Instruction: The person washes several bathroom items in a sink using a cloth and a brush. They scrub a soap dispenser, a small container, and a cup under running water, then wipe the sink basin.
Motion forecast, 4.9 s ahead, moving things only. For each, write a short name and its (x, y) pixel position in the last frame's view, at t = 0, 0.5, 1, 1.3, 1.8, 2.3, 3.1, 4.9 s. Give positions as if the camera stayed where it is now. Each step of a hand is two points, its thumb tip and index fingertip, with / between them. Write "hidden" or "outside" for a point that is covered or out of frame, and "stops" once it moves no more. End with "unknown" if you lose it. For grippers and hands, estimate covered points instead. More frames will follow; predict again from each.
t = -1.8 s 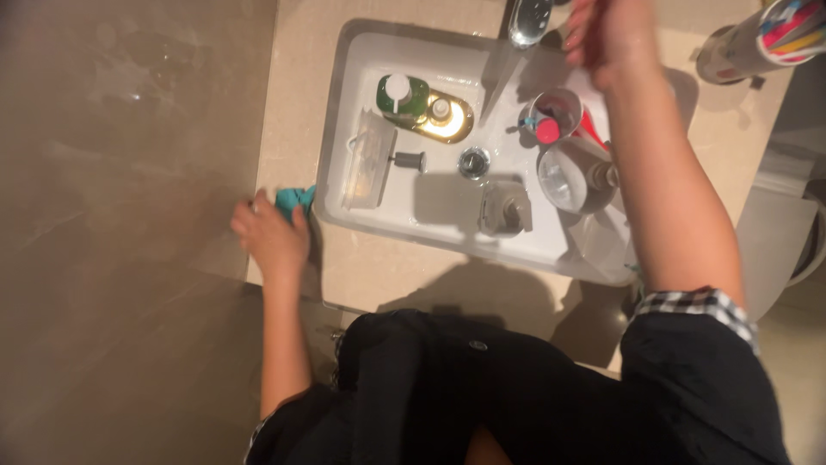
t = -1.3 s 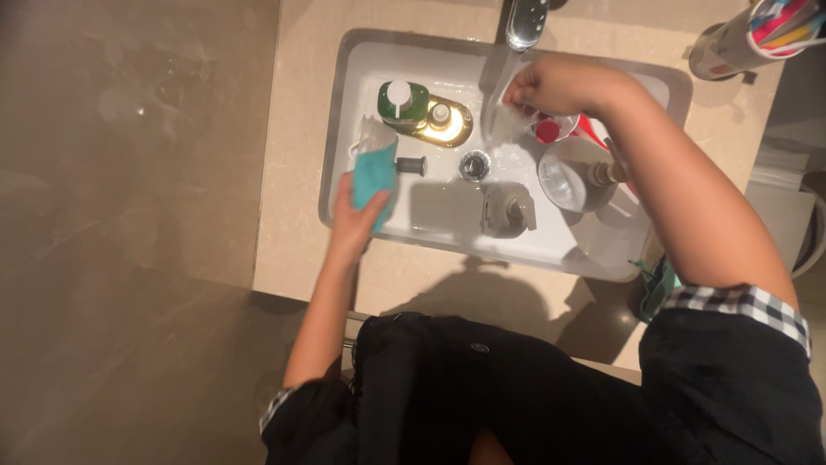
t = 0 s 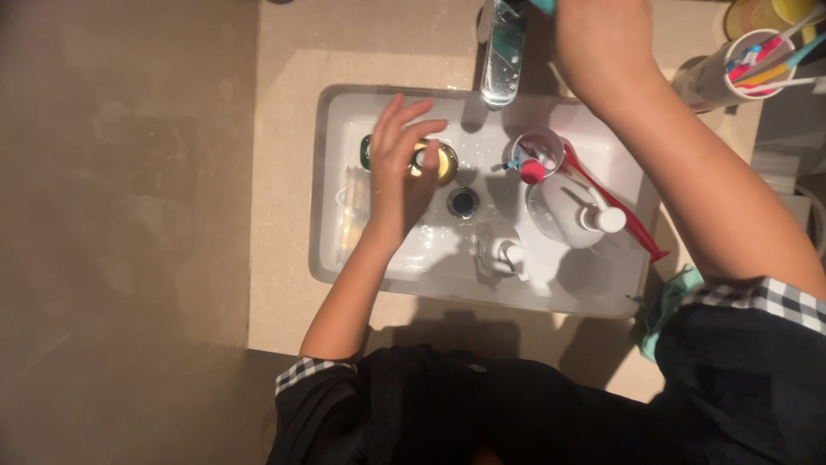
teal cloth: (543, 5) (483, 27) (424, 52) (462, 89) hidden hidden (636, 10) (237, 41)
left hand: (436, 141)/(444, 125) (465, 157)/(474, 149) (404, 175)/(410, 171) (363, 201)/(371, 194) (360, 201)/(368, 195) (376, 197)/(383, 192) (428, 185)/(437, 182) outside
right hand: (562, 19)/(568, 14) (526, 38)/(519, 32) (445, 63)/(429, 39) (487, 101)/(451, 87) unknown

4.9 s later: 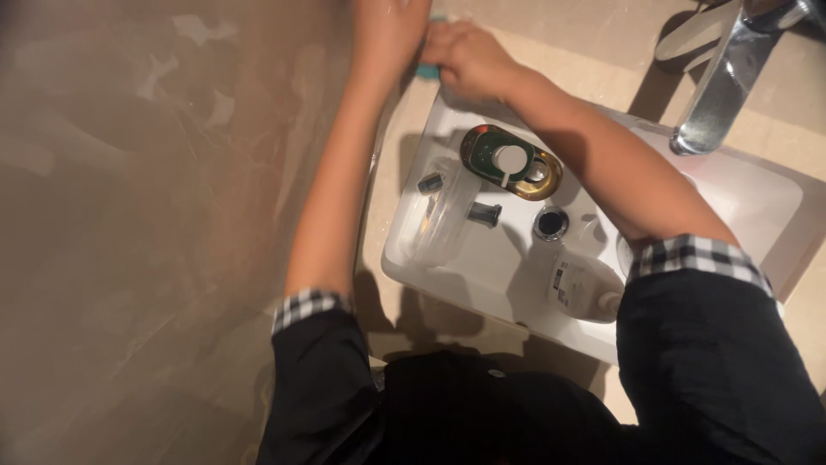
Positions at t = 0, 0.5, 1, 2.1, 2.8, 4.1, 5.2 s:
teal cloth: (430, 65) outside outside (450, 100) (385, 409) (518, 403) (516, 407)
green soap pump bottle: (499, 156) (499, 156) (499, 156) (499, 156) (499, 156) (499, 156) (586, 283)
left hand: outside (434, 9)/(425, 17) (423, 19)/(413, 26) (427, 134)/(411, 126) (336, 393)/(335, 383) (531, 413)/(502, 370) (653, 268)/(659, 247)
right hand: (447, 72)/(418, 62) (521, 8)/outside outside (439, 154)/(417, 126) (413, 408)/(408, 421) unknown

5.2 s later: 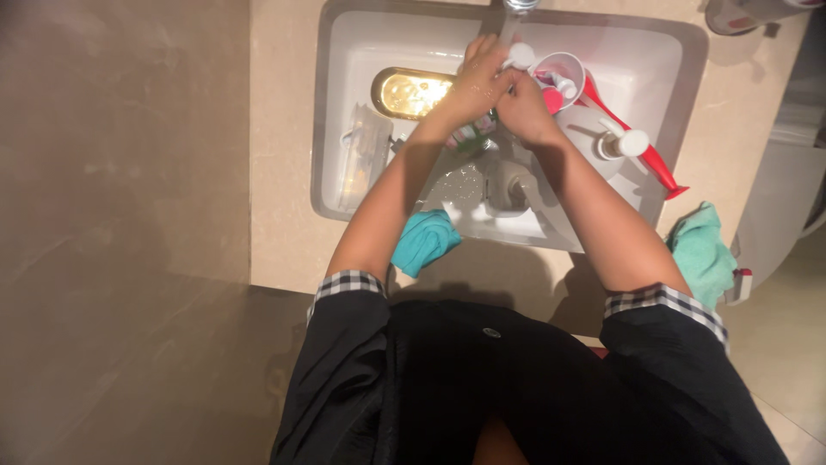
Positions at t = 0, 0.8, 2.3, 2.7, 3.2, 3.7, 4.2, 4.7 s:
green soap pump bottle: (478, 119) (505, 78) (481, 87) (459, 90) (446, 115) (446, 165) stops
gold oval tray: (416, 94) (416, 94) (416, 94) (416, 94) (416, 94) (416, 100) (429, 94) (498, 91)
left hand: (517, 71)/(518, 46) (461, 53)/(460, 47) (490, 117)/(472, 43) (476, 108)/(451, 56) (462, 140)/(445, 83) (446, 195)/(457, 130) (435, 137)/(448, 109) (494, 78)/(490, 70)
right hand: (493, 87)/(486, 77) (585, 39)/(540, 54) (480, 65)/(476, 61) (458, 58)/(463, 53) (475, 49)/(471, 55) (457, 79)/(461, 75) (470, 82)/(476, 67) (524, 56)/(529, 51)

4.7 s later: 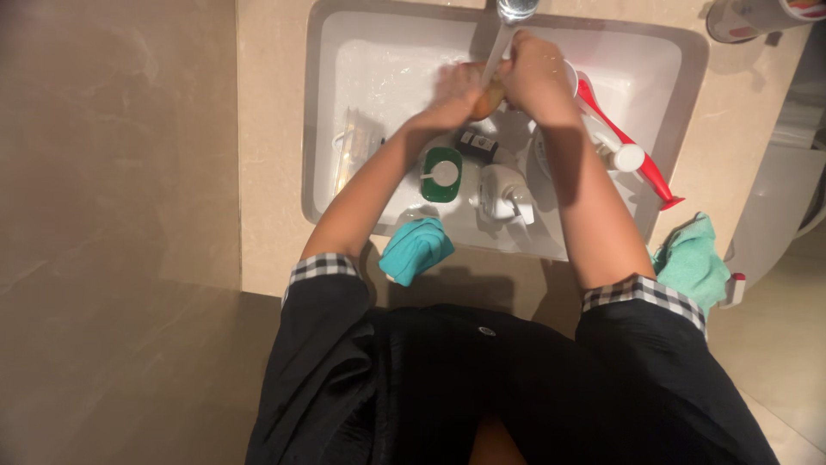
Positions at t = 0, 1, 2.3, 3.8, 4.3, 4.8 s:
teal cloth: (414, 249) (414, 249) (414, 249) (343, 82) (347, 66) outside
gold oval tray: (485, 96) (502, 68) (428, 74) (324, 108) (272, 98) (248, 34)
left hand: (483, 82)/(480, 74) (493, 69)/(500, 62) (429, 60)/(429, 47) (320, 104)/(314, 95) (266, 104)/(222, 72) (206, 54)/(184, 40)
right hand: (511, 60)/(516, 56) (507, 62)/(502, 77) (565, 32)/(547, 29) (342, 127)/(346, 79) (357, 78)/(360, 36) outside

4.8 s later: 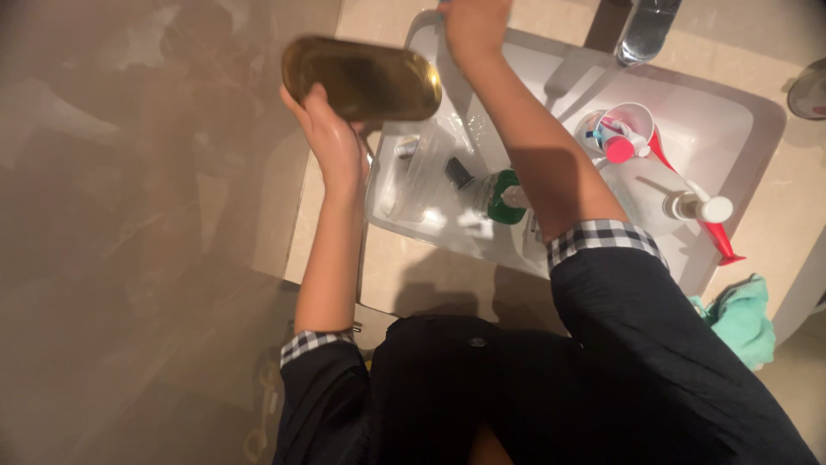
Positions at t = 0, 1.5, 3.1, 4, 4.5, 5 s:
teal cloth: (445, 5) (662, 172) (503, 158) (491, 203) (489, 207) (514, 206)
green soap pump bottle: (507, 196) (509, 222) (448, 194) hidden hidden hidden
gold oval tray: (361, 80) hidden hidden hidden (473, 30) hidden
left hand: (316, 88)/(296, 69) (506, 267)/(516, 185) (474, 232)/(426, 160) unknown
right hand: (445, 15)/outside (658, 198)/(673, 146) (500, 168)/(488, 145) (513, 189)/(493, 198) (502, 197)/(489, 195) (530, 198)/(519, 186)

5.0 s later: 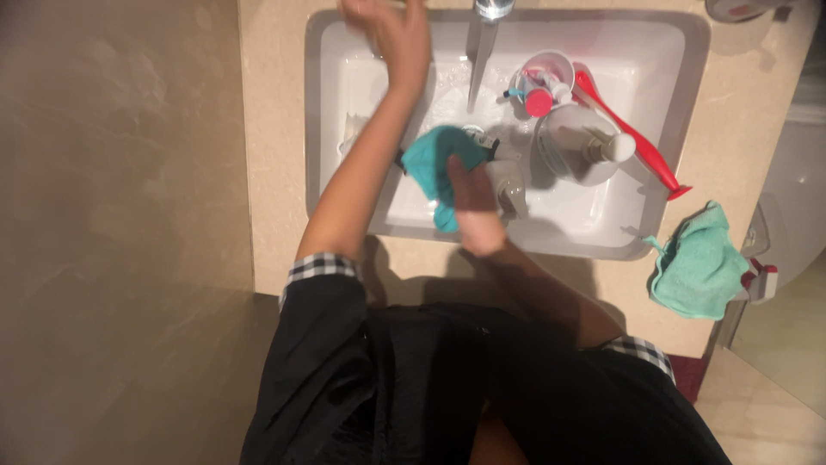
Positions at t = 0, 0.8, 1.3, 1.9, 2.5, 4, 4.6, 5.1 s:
teal cloth: (441, 165) (586, 141) (597, 136) (550, 125) (426, 130) (434, 128) (472, 117) (622, 208)
small dark bottle with white label: (489, 150) (471, 96) (485, 94) (424, 141) (407, 173) hidden hidden hidden
left hand: (414, 13)/(383, 10) (485, 111)/(469, 78) (495, 102)/(480, 82) (444, 145)/(426, 132) (433, 164)/(409, 121) unknown
right hand: (453, 154)/(443, 144) (622, 138)/(589, 115) (631, 133)/(594, 107) (579, 128)/(589, 72) (429, 130)/(449, 82) (452, 159)/(455, 149) (491, 156)/(497, 137) (636, 255)/(620, 206)

